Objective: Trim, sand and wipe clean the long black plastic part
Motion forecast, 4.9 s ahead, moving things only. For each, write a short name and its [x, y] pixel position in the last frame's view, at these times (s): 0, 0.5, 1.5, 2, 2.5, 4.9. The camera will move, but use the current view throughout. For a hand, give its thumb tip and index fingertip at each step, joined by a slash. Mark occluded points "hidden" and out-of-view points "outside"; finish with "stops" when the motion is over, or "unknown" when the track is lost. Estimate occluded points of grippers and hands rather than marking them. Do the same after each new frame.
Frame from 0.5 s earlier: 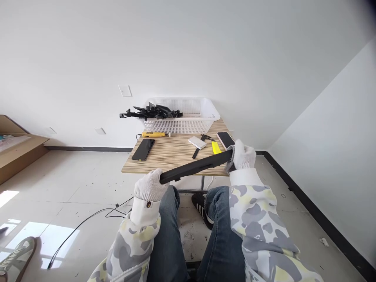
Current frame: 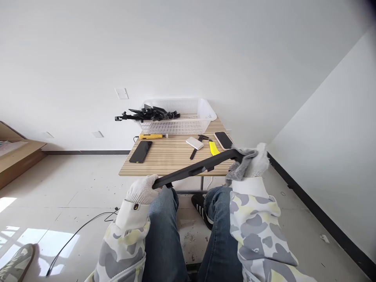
long black plastic part: [197, 168] [192, 168] [176, 149] [144, 155] [181, 182] [160, 179]
grey cloth: [242, 165] [227, 167] [222, 167] [189, 196] [182, 167] [172, 173]
left hand: [157, 187]/[159, 187] [153, 186]/[154, 186] [154, 167]/[134, 155] [152, 159]/[155, 155] [192, 188]/[186, 171] [167, 189]/[162, 183]
right hand: [247, 140]/[241, 146] [236, 143]/[228, 145] [208, 140]/[206, 155] [194, 151]/[183, 157] [176, 144]/[174, 127] [170, 134]/[167, 142]

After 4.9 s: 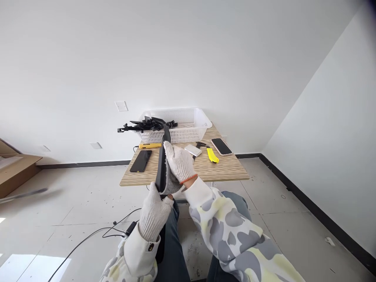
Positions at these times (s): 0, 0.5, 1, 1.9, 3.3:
long black plastic part: [160, 186] [144, 196] [155, 196] [168, 196] [180, 176]
grey cloth: [171, 179] [170, 161] stops
small black blade tool: hidden [191, 162] [191, 162] [196, 145] [202, 159]
white sanding block: [193, 150] [191, 149] [190, 148] [181, 151] [181, 151]
left hand: [167, 196]/[162, 191] [156, 192]/[155, 190] [162, 190]/[165, 179] [172, 185]/[179, 182] [182, 165]/[186, 167]

